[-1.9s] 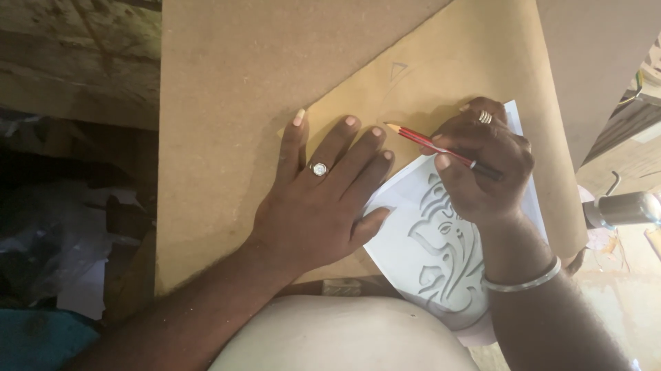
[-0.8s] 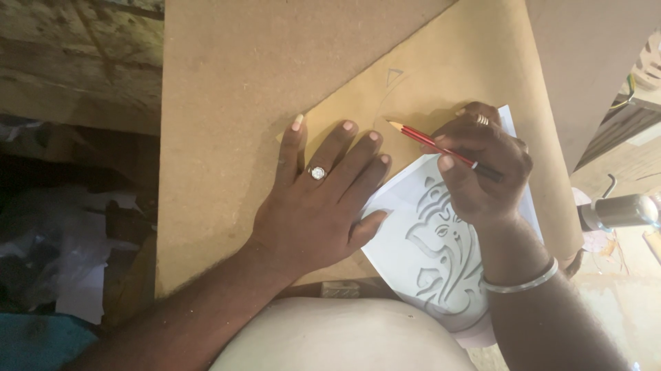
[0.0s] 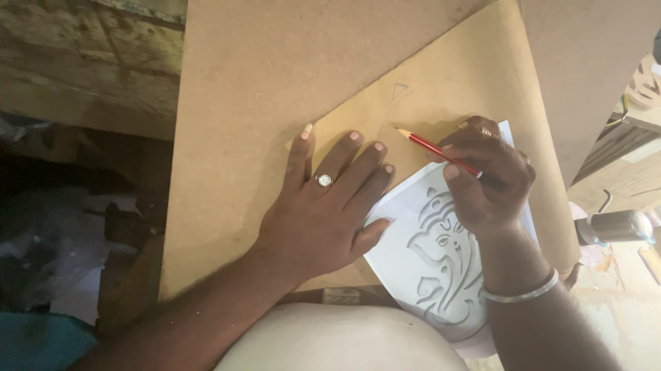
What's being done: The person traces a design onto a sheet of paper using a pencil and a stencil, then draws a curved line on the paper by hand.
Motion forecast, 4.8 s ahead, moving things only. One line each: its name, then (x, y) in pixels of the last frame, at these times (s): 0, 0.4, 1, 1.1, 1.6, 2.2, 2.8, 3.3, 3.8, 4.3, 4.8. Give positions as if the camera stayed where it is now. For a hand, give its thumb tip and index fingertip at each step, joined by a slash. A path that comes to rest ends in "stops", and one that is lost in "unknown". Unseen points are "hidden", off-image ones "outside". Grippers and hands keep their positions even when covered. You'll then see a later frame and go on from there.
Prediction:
right hand: (450, 160)/(451, 148) (449, 161)/(450, 149) (447, 160)/(447, 150) (446, 160)/(447, 150) (446, 160)/(445, 154) (445, 161)/(446, 153) (440, 163)/(439, 157) stops

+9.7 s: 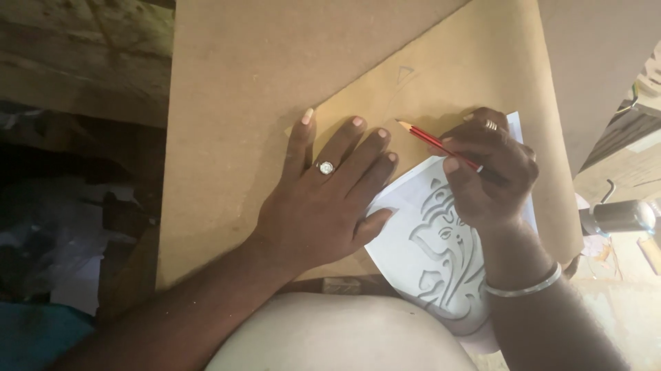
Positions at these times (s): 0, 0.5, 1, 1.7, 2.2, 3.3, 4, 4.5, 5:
red pencil: (450, 151) (498, 263) hidden hidden (502, 168) (438, 162) (435, 161) (444, 151) (451, 149)
right hand: (448, 154)/(450, 141) (540, 226)/(531, 217) (562, 314)/(559, 298) (555, 303)/(564, 284) (500, 179)/(511, 159) (428, 163)/(432, 154) (433, 161)/(432, 152) (441, 152)/(444, 145) (447, 148)/(450, 144)

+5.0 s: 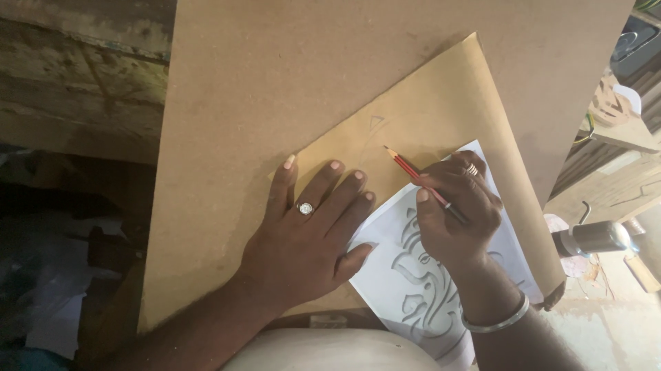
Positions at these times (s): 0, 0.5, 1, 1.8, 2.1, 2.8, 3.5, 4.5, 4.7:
red pencil: (426, 184) (431, 185) (429, 184) (437, 185) (437, 185) (422, 188) (411, 197) (434, 183) (441, 176)
right hand: (422, 184)/(424, 180) (429, 184)/(431, 179) (427, 184)/(429, 180) (432, 184)/(435, 177) (430, 183)/(433, 177) (418, 187)/(423, 181) (404, 199)/(404, 194) (431, 183)/(432, 178) (441, 180)/(444, 174)

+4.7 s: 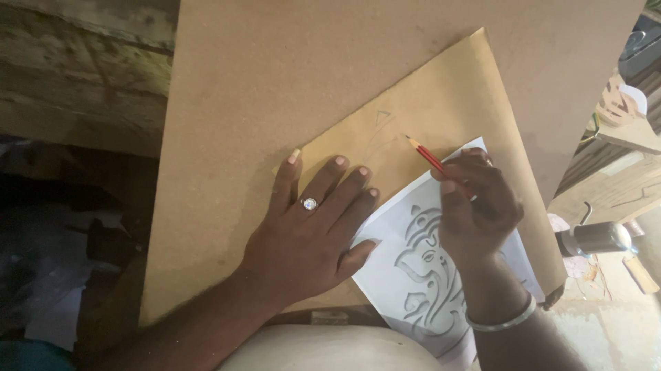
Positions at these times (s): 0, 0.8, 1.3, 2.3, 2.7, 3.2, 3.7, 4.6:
red pencil: (446, 172) (456, 168) (451, 170) (449, 171) (418, 190) (415, 196) (418, 188) (425, 185)
right hand: (446, 176)/(450, 170) (457, 168)/(460, 160) (447, 172)/(452, 165) (443, 174)/(449, 166) (420, 195)/(422, 181) (410, 197)/(409, 187) (413, 195)/(414, 185) (422, 185)/(425, 178)

